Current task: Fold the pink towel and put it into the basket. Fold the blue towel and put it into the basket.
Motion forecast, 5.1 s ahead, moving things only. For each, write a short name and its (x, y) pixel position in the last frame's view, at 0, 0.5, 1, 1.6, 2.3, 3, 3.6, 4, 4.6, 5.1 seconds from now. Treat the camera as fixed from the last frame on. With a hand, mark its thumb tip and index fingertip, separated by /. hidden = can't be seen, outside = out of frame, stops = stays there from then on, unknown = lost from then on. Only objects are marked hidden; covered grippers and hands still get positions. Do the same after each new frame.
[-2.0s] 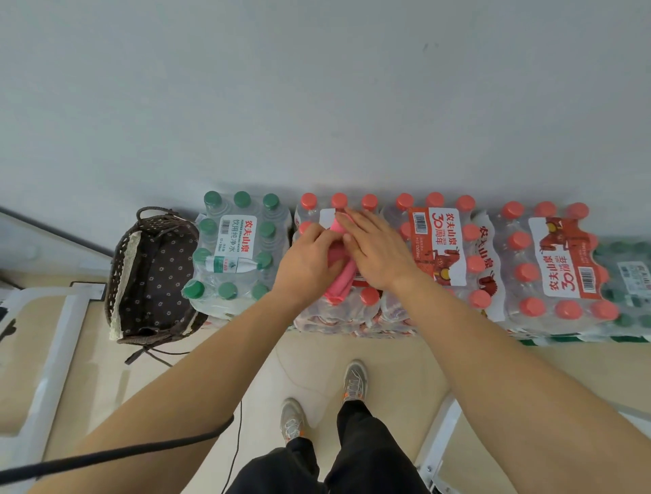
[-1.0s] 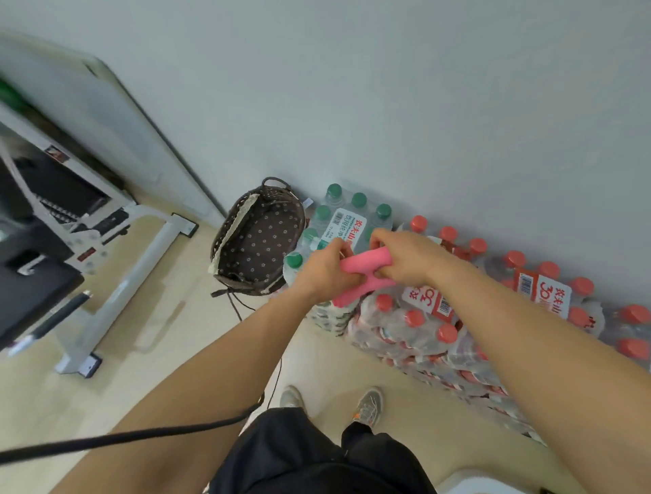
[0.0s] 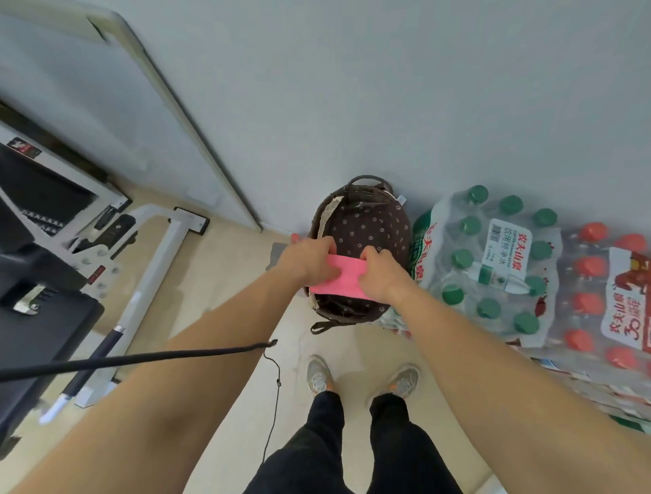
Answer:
left hand: (336, 267)/(331, 254) (329, 265)/(326, 264) (332, 279)/(323, 262) (332, 286)/(333, 272) (334, 279)/(335, 271) (272, 281)/(264, 265) outside outside outside outside
right hand: (366, 274)/(363, 257) (358, 284)/(357, 267) (367, 286)/(359, 277) (368, 286)/(359, 270) (365, 282)/(357, 270) (313, 260)/(316, 246) outside/(21, 456) outside outside outside

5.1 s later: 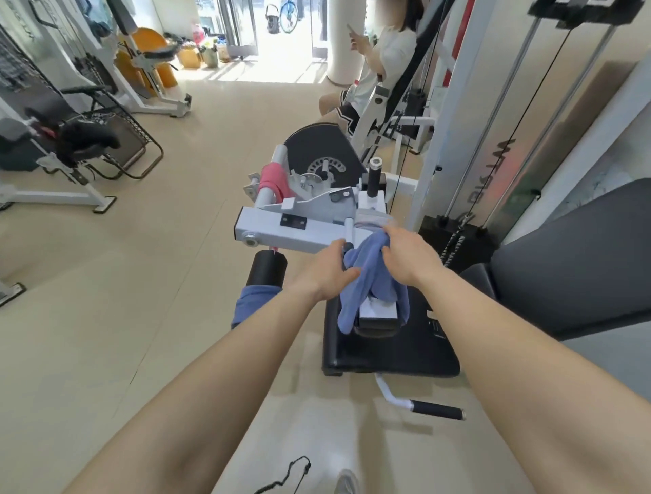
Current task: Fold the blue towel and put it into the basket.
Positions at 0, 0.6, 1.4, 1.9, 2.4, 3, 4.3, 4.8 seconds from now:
blue towel: (371, 273) (379, 264) outside outside hidden hidden hidden hidden
left hand: (359, 268)/(342, 238) (375, 232)/(367, 235) outside unknown
right hand: (388, 247)/(385, 228) (404, 223)/(399, 225) outside unknown

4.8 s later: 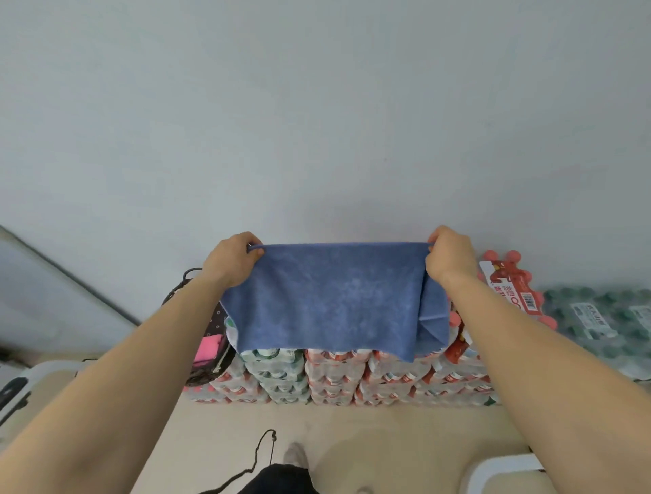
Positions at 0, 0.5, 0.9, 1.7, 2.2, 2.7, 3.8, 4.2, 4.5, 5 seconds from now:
blue towel: (339, 297) (335, 285) (338, 289) (336, 283) (337, 288) (339, 292) (347, 289) (347, 289) (343, 289) (313, 285)
left hand: (258, 247)/(260, 248) (266, 237)/(270, 239) (268, 265)/(266, 253) (239, 260)/(232, 258) (235, 300)/(225, 296) (326, 266)/(323, 262) (417, 289)/(412, 263) (370, 278)/(365, 261) (283, 278)/(278, 266) (233, 268)/(234, 262)
right hand: (443, 251)/(433, 244) (416, 240)/(412, 232) (350, 263)/(354, 252) (260, 299)/(256, 268) (263, 289)/(262, 260) (394, 271)/(407, 254) (446, 255)/(439, 245) (383, 273)/(381, 266) (311, 286)/(308, 280) (218, 311)/(235, 304)

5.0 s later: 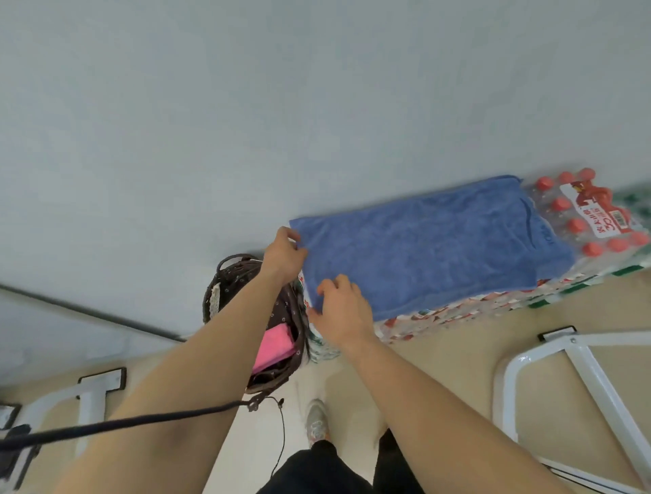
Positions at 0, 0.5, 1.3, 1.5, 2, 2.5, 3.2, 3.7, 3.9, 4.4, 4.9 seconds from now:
blue towel: (422, 252) (412, 250) (412, 254) (426, 254) (472, 249) (501, 246) (486, 238) (485, 242) (481, 239) (489, 237) (498, 200)
left hand: (303, 249)/(298, 241) (297, 236)/(299, 227) (286, 218)/(297, 213) (313, 209)/(322, 203) (449, 176)/(452, 174) (537, 167)/(541, 166) (510, 184)/(503, 184) (437, 194)/(434, 191) (420, 194)/(411, 196) (416, 193)/(415, 193) (419, 149)/(420, 149)
right hand: (311, 307)/(324, 293) (322, 312)/(322, 299) (336, 294)/(330, 289) (374, 271)/(371, 276) (525, 255)/(516, 250) (576, 249)/(569, 256) (541, 200)/(533, 196) (519, 181)/(508, 176) (522, 179)/(511, 174) (537, 174)/(523, 174) (563, 123)/(542, 120)

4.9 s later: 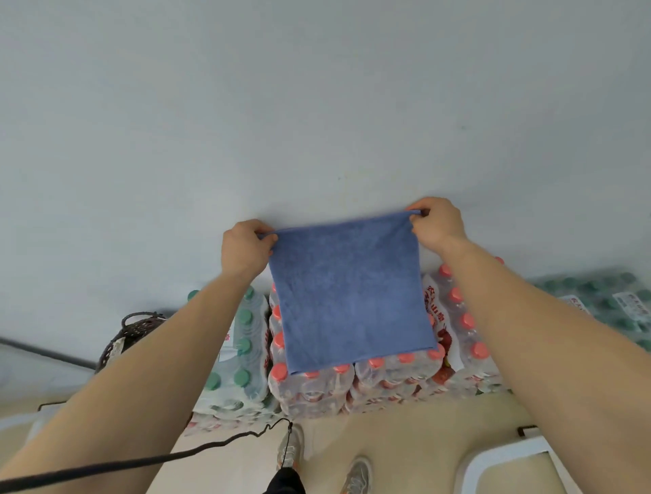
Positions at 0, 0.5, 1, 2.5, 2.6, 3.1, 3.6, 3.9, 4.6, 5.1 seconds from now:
blue towel: (351, 291) (351, 305) (352, 308) (346, 307) (348, 308) (355, 306) (344, 304) (342, 304) (352, 303) (365, 303)
left hand: (270, 237)/(273, 237) (283, 298)/(285, 296) (292, 345)/(292, 340) (309, 304)/(299, 280) (302, 299)/(296, 280) (286, 296)/(283, 292) (280, 292)/(279, 289) (278, 282)/(271, 280) (349, 252)/(357, 255) (377, 268)/(381, 260)
right hand: (421, 220)/(403, 215) (422, 271)/(412, 264) (429, 317)/(420, 311) (370, 301)/(384, 272) (364, 300)/(377, 272) (283, 332)/(302, 324) (267, 339)/(297, 315) (284, 327)/(294, 309) (370, 309)/(374, 304) (391, 315)/(399, 286)

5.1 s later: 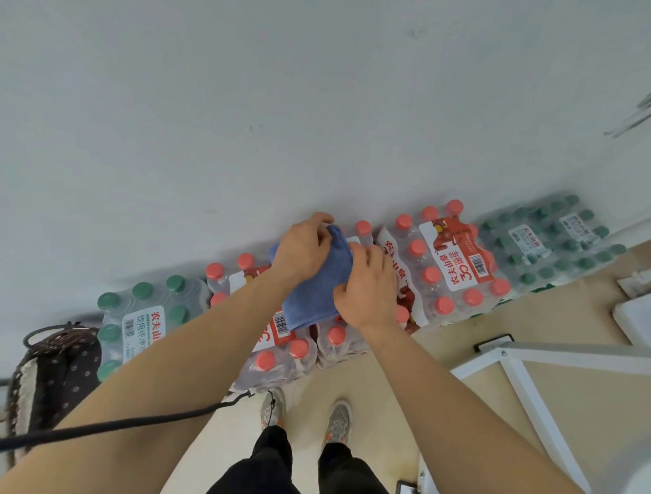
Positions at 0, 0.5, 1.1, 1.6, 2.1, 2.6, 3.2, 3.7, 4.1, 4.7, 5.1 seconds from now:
blue towel: (317, 277) (315, 275) (312, 277) (312, 277) (240, 296) (226, 301) (226, 301) (235, 302) (243, 302) (250, 305) (253, 305)
left hand: (326, 235)/(331, 224) (321, 272)/(302, 245) (289, 276)/(267, 253) (294, 264)/(287, 266) (218, 273)/(210, 276) (214, 278)/(198, 273) (227, 283)/(217, 275) (222, 276)/(223, 277) (243, 283)/(250, 281) (251, 289)/(233, 281) (257, 295)/(232, 285)
right hand: (348, 287)/(354, 252) (326, 272)/(331, 237) (330, 276)/(333, 242) (327, 285)/(313, 269) (262, 321)/(242, 302) (246, 335)/(231, 315) (243, 352)/(218, 316) (268, 324)/(258, 300) (276, 323)/(254, 295) (251, 288)/(246, 253) (256, 294)/(248, 256)

